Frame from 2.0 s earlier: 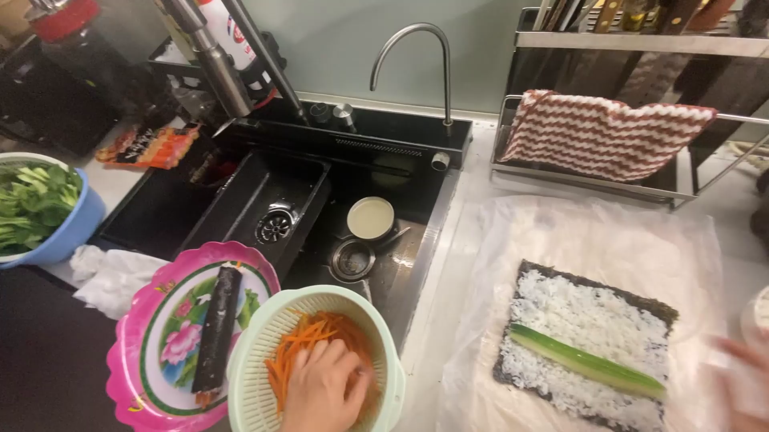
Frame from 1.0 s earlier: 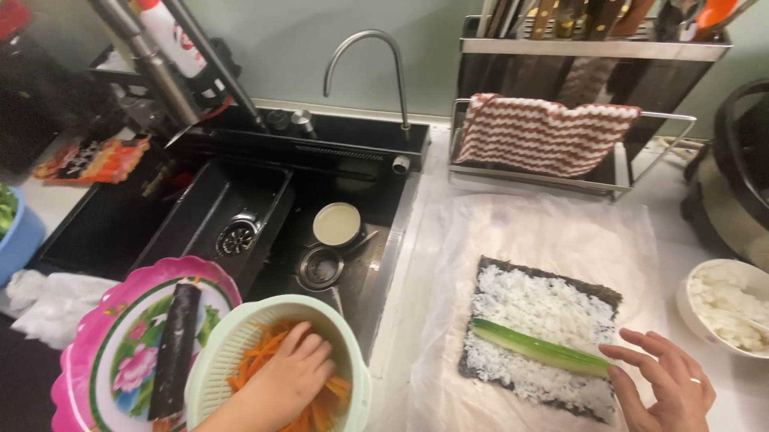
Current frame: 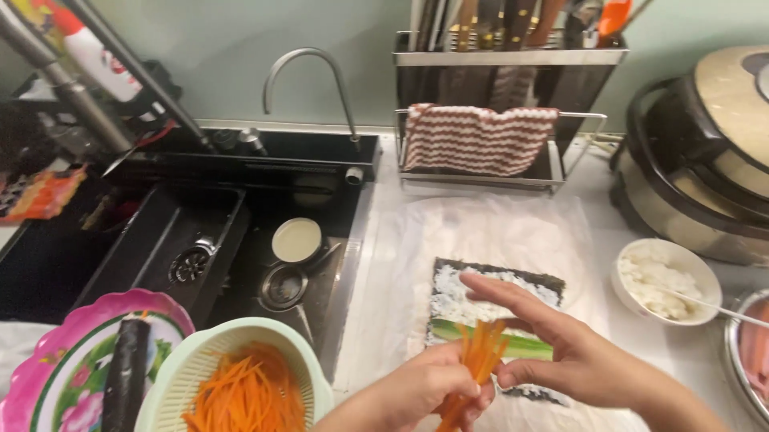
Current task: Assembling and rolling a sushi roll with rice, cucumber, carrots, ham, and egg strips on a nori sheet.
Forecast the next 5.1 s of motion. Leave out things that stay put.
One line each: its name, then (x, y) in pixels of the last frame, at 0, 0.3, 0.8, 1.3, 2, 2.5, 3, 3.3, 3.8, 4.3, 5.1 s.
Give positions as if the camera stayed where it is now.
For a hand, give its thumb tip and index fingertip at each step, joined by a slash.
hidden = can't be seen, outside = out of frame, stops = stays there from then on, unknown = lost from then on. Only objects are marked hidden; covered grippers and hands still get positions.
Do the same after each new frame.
bunch of carrot strips: (476, 365) (553, 319) (544, 295) (554, 302) (493, 304) (465, 324) (507, 322) stops
bunch of carrot strips: hidden hidden hidden hidden hidden hidden hidden hidden (286, 310) (217, 422) (347, 344)
left hand: (476, 394)/(494, 375) (500, 363)/(519, 360) (505, 331)/(511, 312) (500, 331)/(492, 314) (335, 284)/(360, 272) (287, 377)/(269, 379) (290, 367)/(260, 367) (286, 372)/(275, 378) (292, 336)/(309, 330) outside/(187, 373) (341, 364)/(352, 346)
right hand: (493, 376)/(465, 292) (512, 344)/(485, 319) (535, 340)/(526, 324) (549, 343)/(542, 331) (517, 330)/(510, 317) (512, 327)/(503, 312) (530, 335)/(517, 322) (537, 335)/(524, 322) (470, 337)/(456, 318) (429, 353)/(414, 343) (436, 362)/(416, 366)

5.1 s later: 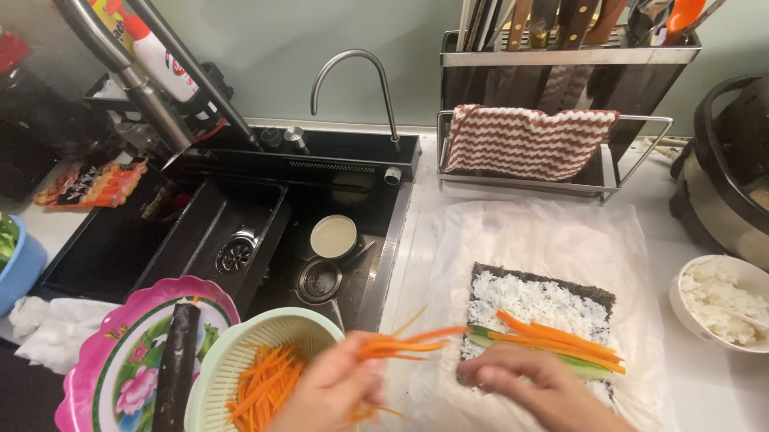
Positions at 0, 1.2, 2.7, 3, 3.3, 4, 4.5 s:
bunch of carrot strips: (387, 348) (489, 356) (463, 330) (535, 348) (528, 332) (521, 354) (516, 349)
left hand: (381, 368)/(392, 351) (499, 360)/(513, 361) (449, 298)/(473, 301) (525, 322)/(544, 328) (525, 329)/(540, 340) (509, 321)/(529, 331) (490, 305)/(517, 306)
right hand: (478, 375)/(456, 376) (689, 263)/(650, 247) (607, 340)/(608, 370) (537, 320)/(539, 338) (530, 305)/(532, 323) (541, 295)/(530, 303) (621, 263)/(591, 268)

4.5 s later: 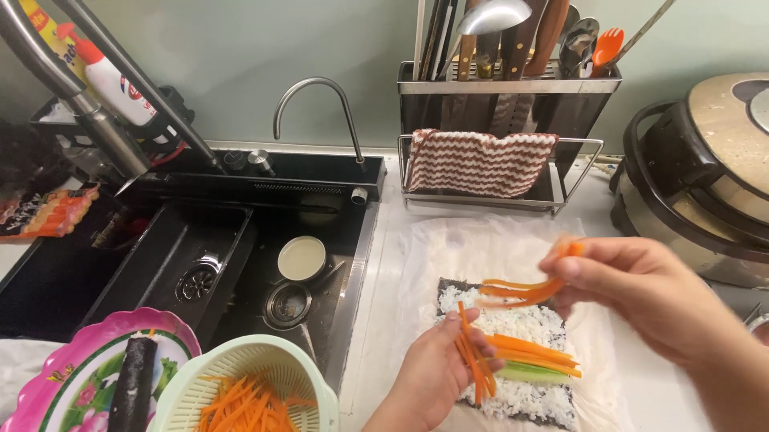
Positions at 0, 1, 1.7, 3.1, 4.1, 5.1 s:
bunch of carrot strips: (476, 355) (497, 339) (477, 303) (492, 338) (496, 337) (482, 335)
left hand: (452, 315)/(477, 315) (467, 289)/(489, 276) (451, 269)/(455, 256) (475, 331)/(469, 311) (483, 336)/(473, 321) unknown
right hand: (560, 268)/(537, 274) (478, 298)/(477, 313) (498, 309)/(466, 340) (511, 361)/(512, 336) (517, 357)/(511, 339) (485, 315)/(477, 300)

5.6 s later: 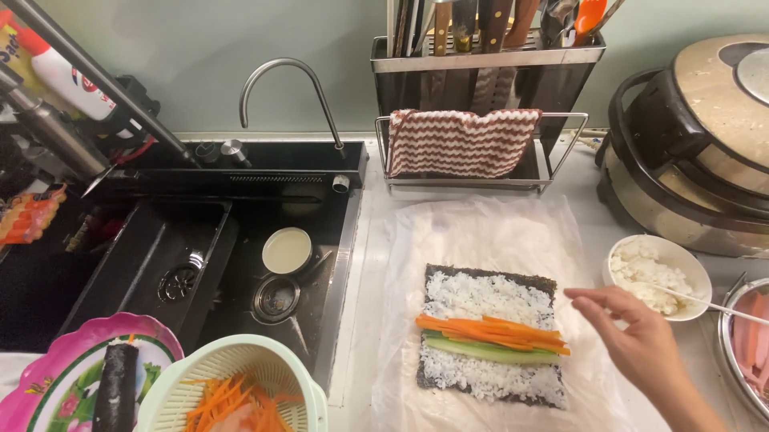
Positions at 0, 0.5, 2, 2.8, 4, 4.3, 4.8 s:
right hand: (578, 304)/(565, 297) (481, 340)/(462, 327) (441, 318)/(438, 302) (491, 345)/(495, 340) (483, 332)/(492, 338) (480, 334)/(489, 336) (485, 336)/(490, 331)

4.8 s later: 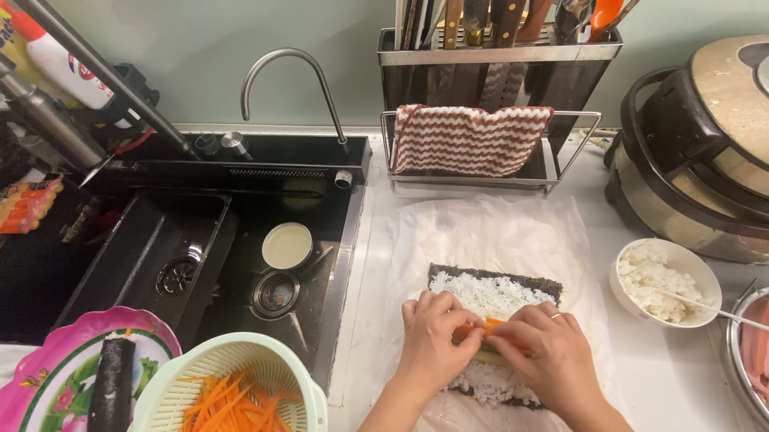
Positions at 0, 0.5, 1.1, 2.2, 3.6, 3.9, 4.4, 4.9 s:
bunch of carrot strips: (488, 325) (475, 330) (443, 325) (485, 332) stops
pink ham strip: hidden hidden hidden hidden hidden (434, 346) (451, 355) (462, 355)
left hand: (480, 329)/(482, 331) (419, 323)/(427, 304) (410, 327)/(417, 297) (472, 338)/(460, 319) (407, 330)/(423, 323) (415, 342)/(415, 363) (447, 353)/(433, 355) (449, 356)/(441, 349)
right hand: (490, 340)/(496, 335) (501, 312)/(500, 313) (431, 316)/(426, 311) (515, 350)/(506, 329) unknown

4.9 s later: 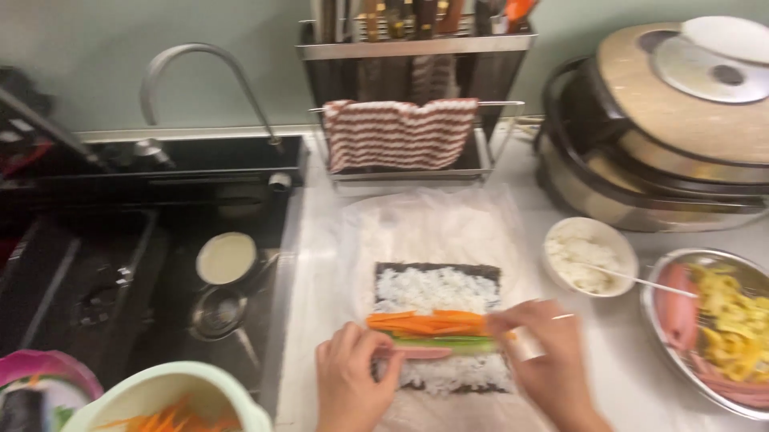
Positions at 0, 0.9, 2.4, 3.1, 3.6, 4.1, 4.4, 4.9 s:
pink ham strip: hidden (717, 290) (471, 354) stops
yellow egg strip: hidden hidden hidden hidden hidden (706, 295) (454, 329) (433, 340)
left hand: (399, 356)/(390, 349) (375, 358)/(376, 352) (455, 360)/(442, 356) (383, 347)/(390, 330) (377, 349)/(384, 340) (412, 349)/(406, 316) (440, 358)/(431, 310) (393, 338)/(401, 328)
right hand: (496, 327)/(496, 324) (711, 289)/(722, 291) (492, 356)/(500, 352) (729, 292)/(733, 296) unknown

